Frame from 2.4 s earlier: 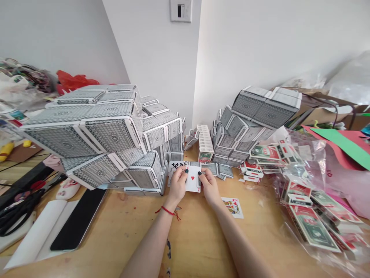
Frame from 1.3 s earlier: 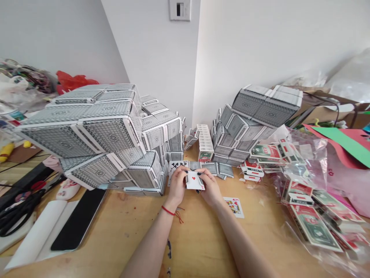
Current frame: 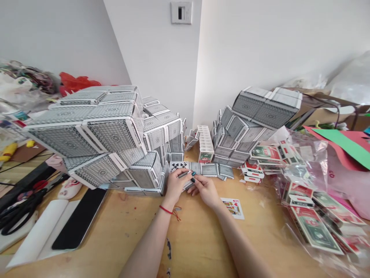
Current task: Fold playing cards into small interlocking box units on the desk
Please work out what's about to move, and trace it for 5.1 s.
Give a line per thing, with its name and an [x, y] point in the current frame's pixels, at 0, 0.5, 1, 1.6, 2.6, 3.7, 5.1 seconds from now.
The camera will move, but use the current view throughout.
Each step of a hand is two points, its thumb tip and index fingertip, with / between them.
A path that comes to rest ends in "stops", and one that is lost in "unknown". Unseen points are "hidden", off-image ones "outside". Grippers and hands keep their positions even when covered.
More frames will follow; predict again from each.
ace of hearts folded card unit: [188, 181] [190, 182] [189, 182] [194, 172] [192, 176] [190, 180] [190, 186]
left hand: [192, 175]/[190, 172] [193, 176]/[193, 176] [194, 175]/[192, 175] [193, 173]/[194, 173] [186, 171]/[189, 173] [183, 174]/[186, 173] [187, 173]/[188, 178]
right hand: [192, 179]/[188, 181] [192, 181]/[188, 186] [191, 184]/[192, 193] [200, 174]/[202, 178] [196, 175]/[199, 174] [193, 178]/[191, 173] [193, 179]/[186, 181]

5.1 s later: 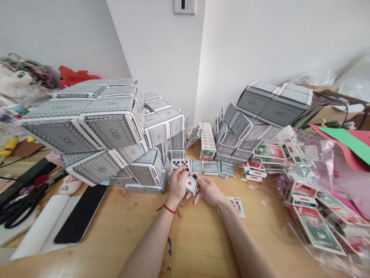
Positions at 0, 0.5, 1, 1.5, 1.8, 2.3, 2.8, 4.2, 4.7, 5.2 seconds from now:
ace of hearts folded card unit: [191, 184] [188, 181] [191, 178] [193, 179] [193, 178] [193, 171] [195, 171] [194, 175] [194, 170] [194, 171]
left hand: [188, 171]/[189, 175] [181, 166]/[190, 170] [196, 172]/[195, 170] [193, 171]/[194, 171] [190, 170]/[194, 171] [192, 169]/[193, 165] [191, 171]/[193, 164] [190, 171]/[196, 165] [186, 169]/[187, 164] [184, 168]/[184, 164]
right hand: [194, 177]/[187, 179] [194, 176]/[188, 180] [196, 175]/[190, 171] [194, 177]/[188, 173] [193, 178]/[187, 173] [194, 175]/[196, 169] [197, 176]/[196, 167] [197, 175]/[194, 168] [203, 170]/[200, 167] [205, 169]/[205, 164]

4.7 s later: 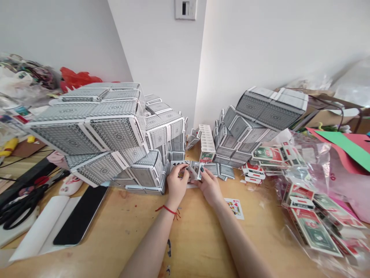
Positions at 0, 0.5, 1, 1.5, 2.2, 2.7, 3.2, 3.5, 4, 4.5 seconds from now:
left hand: [186, 171]/[187, 165] [184, 170]/[184, 165] [194, 176]/[193, 176] [195, 181]/[195, 183] [195, 183]/[197, 168] [195, 183]/[197, 169] [194, 186]/[198, 172] [194, 187]/[197, 172] [195, 187]/[198, 173] [195, 179]/[197, 167]
right hand: [202, 171]/[199, 168] [205, 171]/[205, 166] [202, 172]/[201, 163] [201, 172]/[198, 165] [203, 172]/[202, 164] [200, 173]/[199, 165] [200, 176]/[203, 168] [200, 176]/[203, 169] [199, 176]/[205, 170] [202, 177]/[212, 166]

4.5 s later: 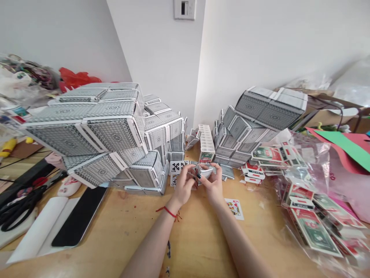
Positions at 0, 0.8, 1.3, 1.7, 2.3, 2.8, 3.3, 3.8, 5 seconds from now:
left hand: [195, 179]/[196, 168] [195, 175]/[196, 165] [196, 177]/[196, 167] [199, 181]/[196, 165] [199, 184]/[196, 166] [195, 182]/[195, 166] [193, 182]/[195, 166] [190, 180]/[193, 166] [188, 172]/[190, 171]
right hand: [201, 177]/[212, 166] [197, 178]/[203, 163] [197, 179]/[203, 162] [205, 174]/[204, 163] [202, 179]/[200, 163] [200, 174]/[195, 169] [200, 173]/[196, 176] [198, 177]/[197, 167] [196, 177]/[196, 173]

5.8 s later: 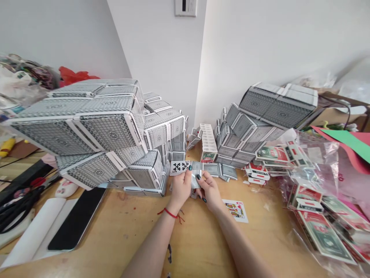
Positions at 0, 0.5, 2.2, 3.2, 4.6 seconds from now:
ace of hearts folded card unit: [196, 178] [219, 169] [229, 172] stops
red-suit face playing card: hidden [192, 185] [191, 168] [191, 172] [188, 166]
left hand: [190, 170]/[189, 185] [182, 169]/[187, 178] [189, 176]/[189, 166] [196, 233]/[227, 250] [182, 177]/[186, 166]
right hand: [198, 176]/[197, 179] [215, 170]/[230, 167] [201, 174]/[204, 173] [201, 175]/[204, 172] [204, 174]/[206, 168]

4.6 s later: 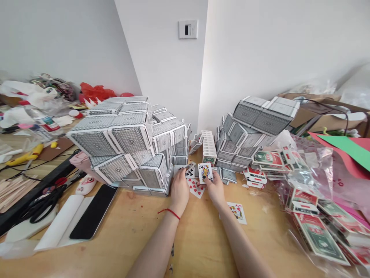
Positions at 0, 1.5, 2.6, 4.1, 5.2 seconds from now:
queen of spades playing card: [205, 173] [198, 177] [198, 177] [200, 178] [197, 179]
red-suit face playing card: [190, 169] [199, 175] [198, 175] [202, 175] [198, 178]
left hand: [184, 179]/[188, 168] [192, 176]/[193, 174] [191, 175]/[193, 175] [197, 177]/[198, 173] [191, 175]/[192, 184]
right hand: [204, 176]/[206, 171] [204, 175]/[203, 178] [202, 176]/[201, 176] [204, 177]/[203, 179] [198, 181]/[196, 179]

